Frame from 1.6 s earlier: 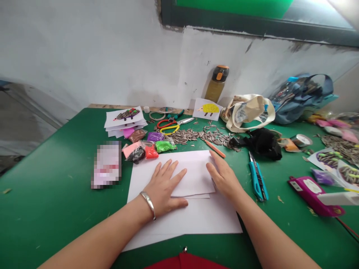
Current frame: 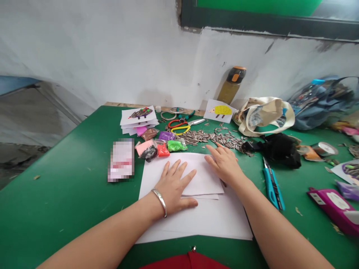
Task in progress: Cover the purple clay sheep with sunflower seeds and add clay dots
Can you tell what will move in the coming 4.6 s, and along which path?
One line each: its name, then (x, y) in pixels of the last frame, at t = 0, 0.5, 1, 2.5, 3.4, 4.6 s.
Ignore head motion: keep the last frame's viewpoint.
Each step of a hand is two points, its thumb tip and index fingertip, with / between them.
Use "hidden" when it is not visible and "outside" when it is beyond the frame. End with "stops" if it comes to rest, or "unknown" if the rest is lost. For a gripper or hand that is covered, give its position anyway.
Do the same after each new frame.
orange pen: (228, 152) (228, 152) (228, 152) (228, 152) (225, 159) (217, 164)
left hand: (196, 204)/(195, 172) (196, 204)/(195, 171) (196, 204)/(195, 171) (194, 201)/(192, 164) (192, 197)/(188, 168) (189, 194)/(187, 169)
right hand: (207, 157)/(206, 147) (206, 159)/(205, 156) (204, 175)/(202, 157) (207, 186)/(204, 162) (224, 155)/(220, 149) (219, 157)/(211, 157)

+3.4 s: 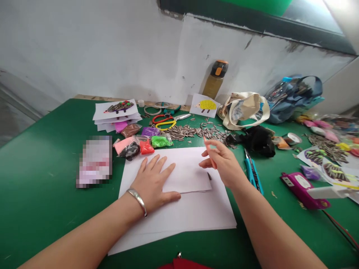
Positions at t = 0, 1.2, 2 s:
orange pen: (210, 153) (202, 158) (197, 165)
left hand: (178, 195)/(174, 166) (176, 192)/(173, 166) (171, 185)/(171, 164)
right hand: (209, 149)/(205, 143) (204, 151)/(197, 151) (188, 167)/(188, 167)

